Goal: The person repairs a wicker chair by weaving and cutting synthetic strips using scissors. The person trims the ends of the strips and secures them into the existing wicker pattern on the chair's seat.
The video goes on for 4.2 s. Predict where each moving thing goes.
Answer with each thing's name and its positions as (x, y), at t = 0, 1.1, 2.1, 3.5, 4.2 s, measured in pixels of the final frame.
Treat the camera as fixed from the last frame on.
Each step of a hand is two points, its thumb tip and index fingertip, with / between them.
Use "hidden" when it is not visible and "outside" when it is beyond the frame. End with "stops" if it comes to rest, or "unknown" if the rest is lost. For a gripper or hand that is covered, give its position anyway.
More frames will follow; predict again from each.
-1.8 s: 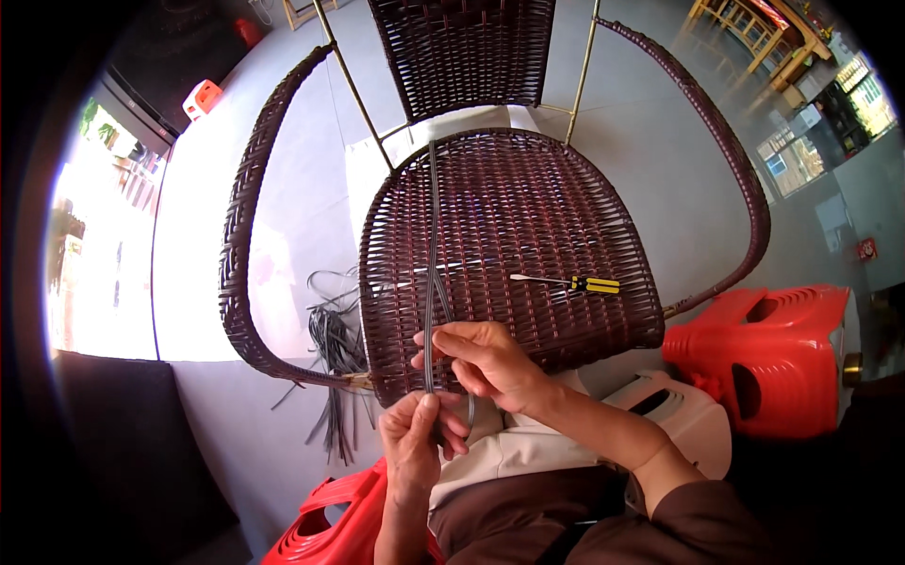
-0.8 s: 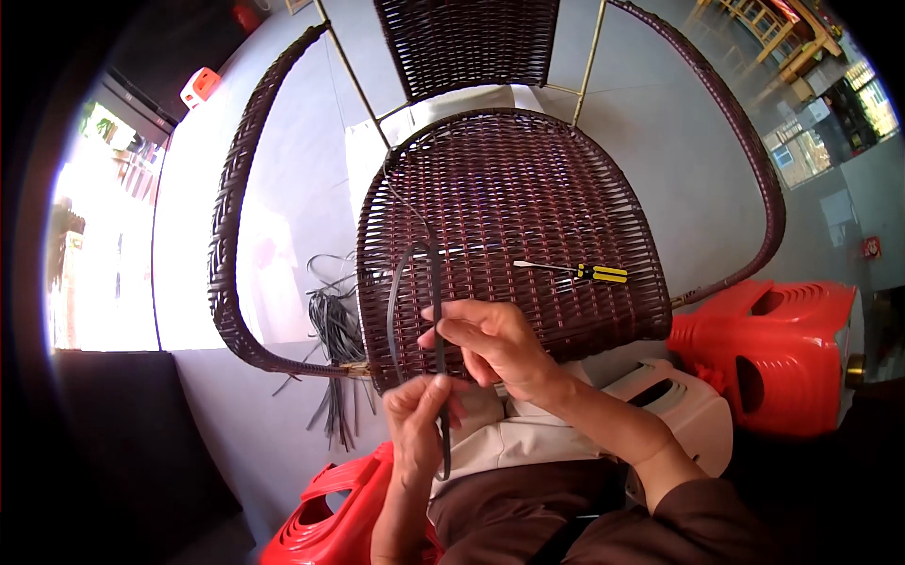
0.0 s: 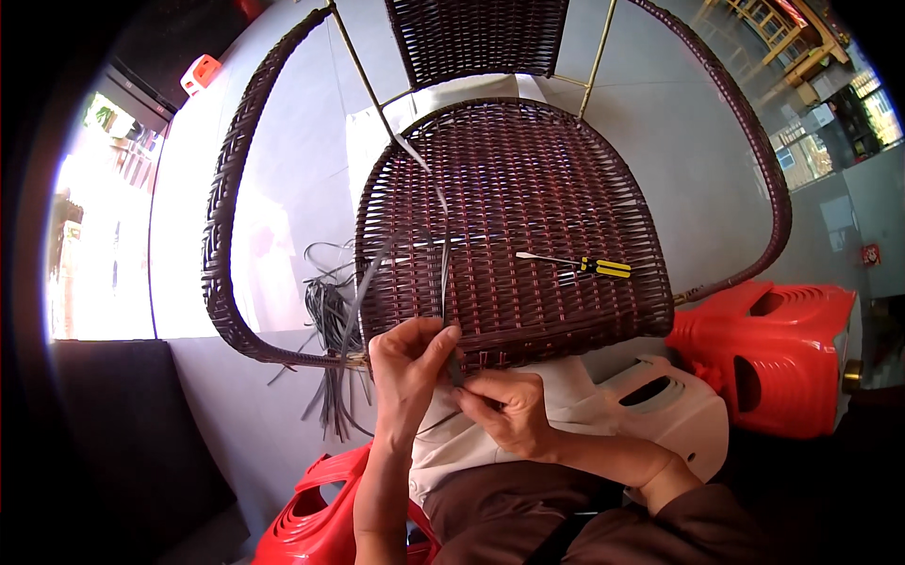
long gray synthetic wicker strip: (445, 304) (448, 376) (434, 403) (454, 395) (481, 360)
left hand: (451, 329)/(450, 331) (449, 414)/(462, 421) (412, 525)/(412, 523) (421, 479)/(418, 481) (384, 452)/(387, 444)
right hand: (457, 398)/(456, 397) (450, 337)/(444, 338) (458, 308)/(460, 311) (483, 294)/(451, 319) (480, 293)/(452, 329)

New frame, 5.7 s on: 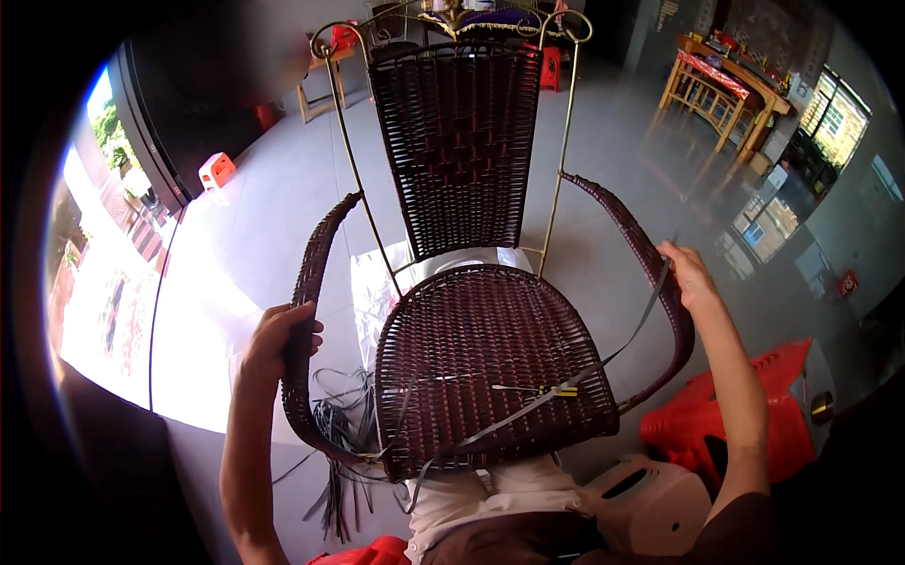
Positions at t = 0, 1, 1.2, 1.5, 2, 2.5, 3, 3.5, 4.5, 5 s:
long gray synthetic wicker strip: (544, 397) (523, 395) (519, 397) (520, 386) (555, 340) (524, 372) (508, 386) (478, 415) (510, 413) (537, 382)
left hand: (306, 303)/(308, 315) (315, 318)/(312, 338) (316, 306)/(312, 326) (318, 289)/(316, 309) (314, 281)/(315, 288) (297, 264)/(301, 267) (312, 270)/(312, 279) (315, 276)/(309, 284) (314, 285)/(326, 278) (333, 285)/(336, 284)
right hand: (661, 241)/(651, 252) (673, 254)/(656, 265) (665, 250)/(647, 260) (650, 234)/(638, 245) (632, 207)/(629, 214) (633, 183)/(629, 190) (636, 180)/(631, 185) (638, 184)/(632, 188) (640, 183)/(639, 186) (652, 177)/(648, 184)

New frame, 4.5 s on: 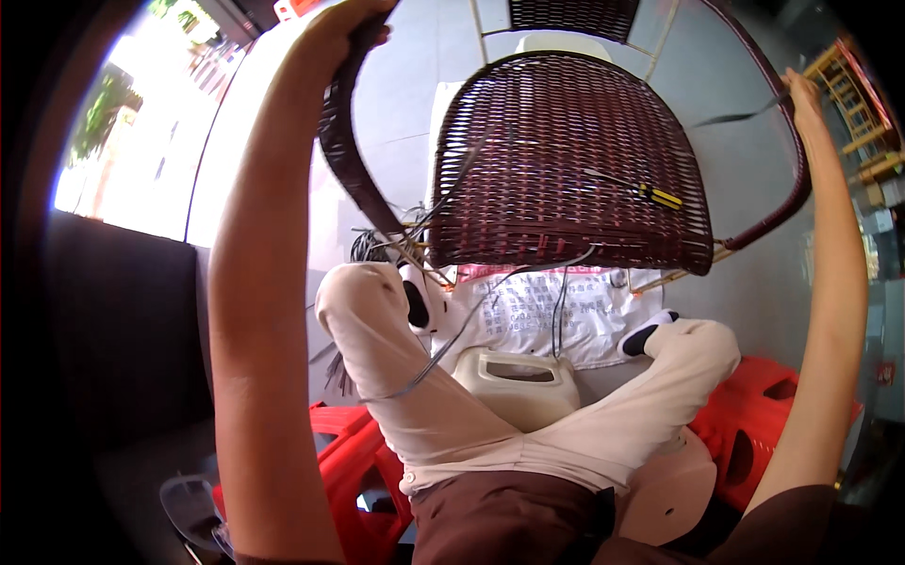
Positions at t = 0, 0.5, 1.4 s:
long gray synthetic wicker strip: (566, 263) (604, 241) (560, 276)
dark brown wicker armchair: (566, 138) (559, 139) (570, 115)
left hand: (365, 9)/(383, 9) (390, 9)/(394, 17) (353, 21)/(358, 49)
right hand: (780, 62)/(776, 68) (789, 71)/(783, 77) (792, 91)/(776, 98)

